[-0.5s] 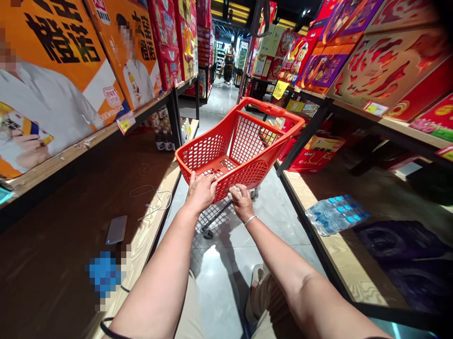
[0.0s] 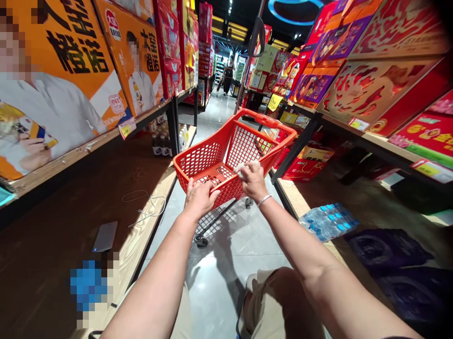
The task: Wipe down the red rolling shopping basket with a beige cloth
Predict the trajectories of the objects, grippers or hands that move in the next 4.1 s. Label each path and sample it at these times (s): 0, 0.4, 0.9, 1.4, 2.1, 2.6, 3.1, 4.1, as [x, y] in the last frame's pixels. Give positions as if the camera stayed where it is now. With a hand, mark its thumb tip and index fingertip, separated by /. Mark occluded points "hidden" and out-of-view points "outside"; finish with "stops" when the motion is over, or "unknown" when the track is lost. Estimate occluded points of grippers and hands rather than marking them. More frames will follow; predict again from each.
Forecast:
red rolling shopping basket: [231, 163] [228, 166] [223, 168] [228, 167] [228, 165] [228, 164] [228, 166] [226, 169]
beige cloth: [242, 170] [256, 155] [249, 161] [229, 200] [232, 201] [244, 177] [239, 196] [262, 171]
left hand: [219, 190]/[214, 191] [213, 191]/[210, 193] [207, 194]/[204, 184] [206, 197]/[207, 183] [208, 194]/[206, 183] [209, 193]/[207, 185] [207, 191]/[206, 186] [221, 190]/[220, 175]
right hand: [243, 176]/[237, 171] [251, 165]/[246, 165] [241, 167]/[238, 169] [227, 207]/[220, 206] [229, 210]/[220, 206] [243, 186]/[239, 181] [246, 197]/[240, 193] [263, 179]/[260, 172]

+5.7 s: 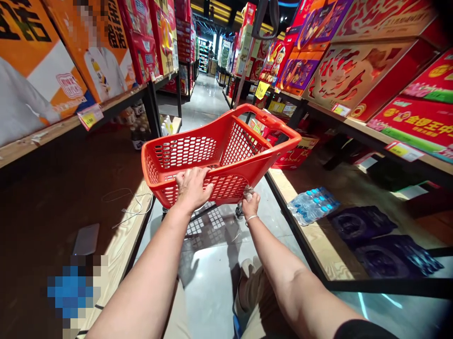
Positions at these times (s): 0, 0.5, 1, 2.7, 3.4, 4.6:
red rolling shopping basket: [214, 160] [214, 162] [213, 164] [210, 164] [211, 167] [212, 170]
beige cloth: [248, 193] [253, 187] [258, 179] [266, 169] [245, 182] [258, 175]
left hand: [211, 183]/[209, 171] [211, 184]/[210, 171] [211, 183]/[210, 172] [218, 182]/[217, 168] [218, 183]/[218, 172] [223, 183]/[226, 166]

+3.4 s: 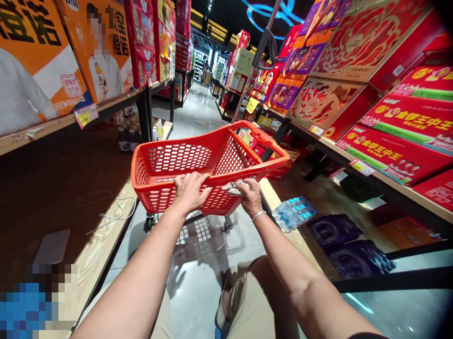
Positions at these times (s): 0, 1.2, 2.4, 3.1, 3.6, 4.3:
beige cloth: [234, 187] [246, 182] [236, 171] [248, 178] [272, 175] [264, 189]
left hand: [209, 187]/[209, 177] [214, 188]/[217, 172] [219, 191]/[222, 170] [209, 184]/[210, 166] [201, 184]/[202, 167] [229, 193]/[226, 174]
right hand: [237, 193]/[233, 190] [249, 196]/[248, 186] [248, 179]/[242, 170] [244, 192]/[237, 191] [280, 186]/[278, 177] [267, 199]/[267, 193]

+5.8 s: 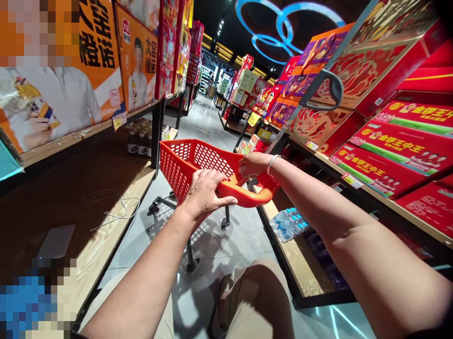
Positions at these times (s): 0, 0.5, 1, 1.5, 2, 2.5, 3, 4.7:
red rolling shopping basket: [207, 175] [211, 177] [216, 176] [230, 181] [241, 189] [253, 192] [223, 184] [216, 182]
beige cloth: [257, 153] [253, 143] [270, 163] [277, 165] [241, 211] [203, 207] [211, 205] [219, 205]
left hand: [239, 202]/[226, 183] [229, 204]/[227, 182] [218, 196]/[221, 179] [210, 190]/[211, 168] [214, 210]/[210, 163] [231, 208]/[223, 187] [197, 220]/[194, 210] [192, 215]/[190, 195]
right hand: [242, 168]/[244, 168] [251, 159]/[251, 157] [269, 169]/[267, 165] [276, 168]/[276, 166] [246, 220]/[240, 217] [200, 216]/[193, 210] [212, 210]/[204, 201] [217, 213]/[210, 203]

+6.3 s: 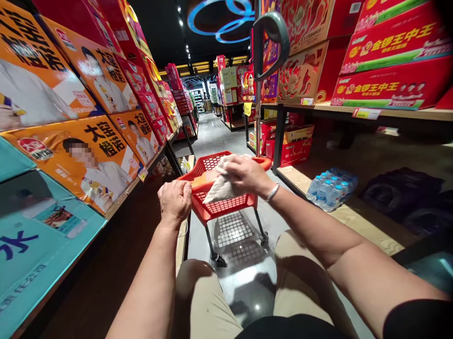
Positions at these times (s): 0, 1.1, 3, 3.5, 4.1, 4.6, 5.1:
red rolling shopping basket: [223, 186] [205, 188] [207, 189] [222, 186] [227, 187] [227, 189] [229, 192]
beige cloth: hidden hidden [236, 172] [237, 174] [228, 181] [226, 178] [220, 192]
left hand: [187, 185]/[190, 188] [212, 182]/[218, 179] [217, 192]/[206, 191] [209, 191]/[209, 188] [196, 188]/[193, 181] [184, 185]/[179, 180] [186, 185]/[168, 178]

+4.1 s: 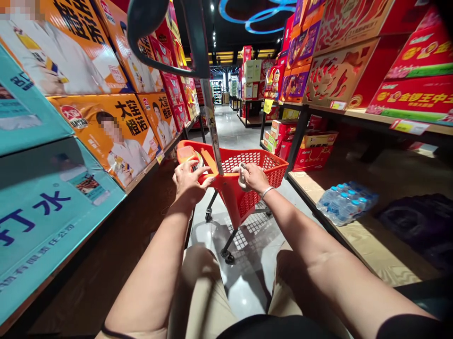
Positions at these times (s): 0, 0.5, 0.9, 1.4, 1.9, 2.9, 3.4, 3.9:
red rolling shopping basket: [241, 182] [241, 184] [242, 187] [242, 186] [248, 191] [242, 188] [237, 190] [234, 187]
beige cloth: [242, 176] [241, 172] [233, 186] [234, 189] [215, 174] [245, 178] [264, 186] [255, 182]
left hand: [211, 177]/[209, 170] [199, 173]/[195, 166] [201, 173]/[185, 163] [196, 167]/[178, 155] [199, 172]/[181, 156] [215, 180]/[218, 177] stops
right hand: [243, 170]/[241, 171] [243, 170]/[242, 172] [232, 191]/[228, 183] [232, 193]/[230, 188] [214, 173]/[216, 170] [246, 188]/[247, 188] [255, 200]/[258, 198] [255, 186]/[256, 187]

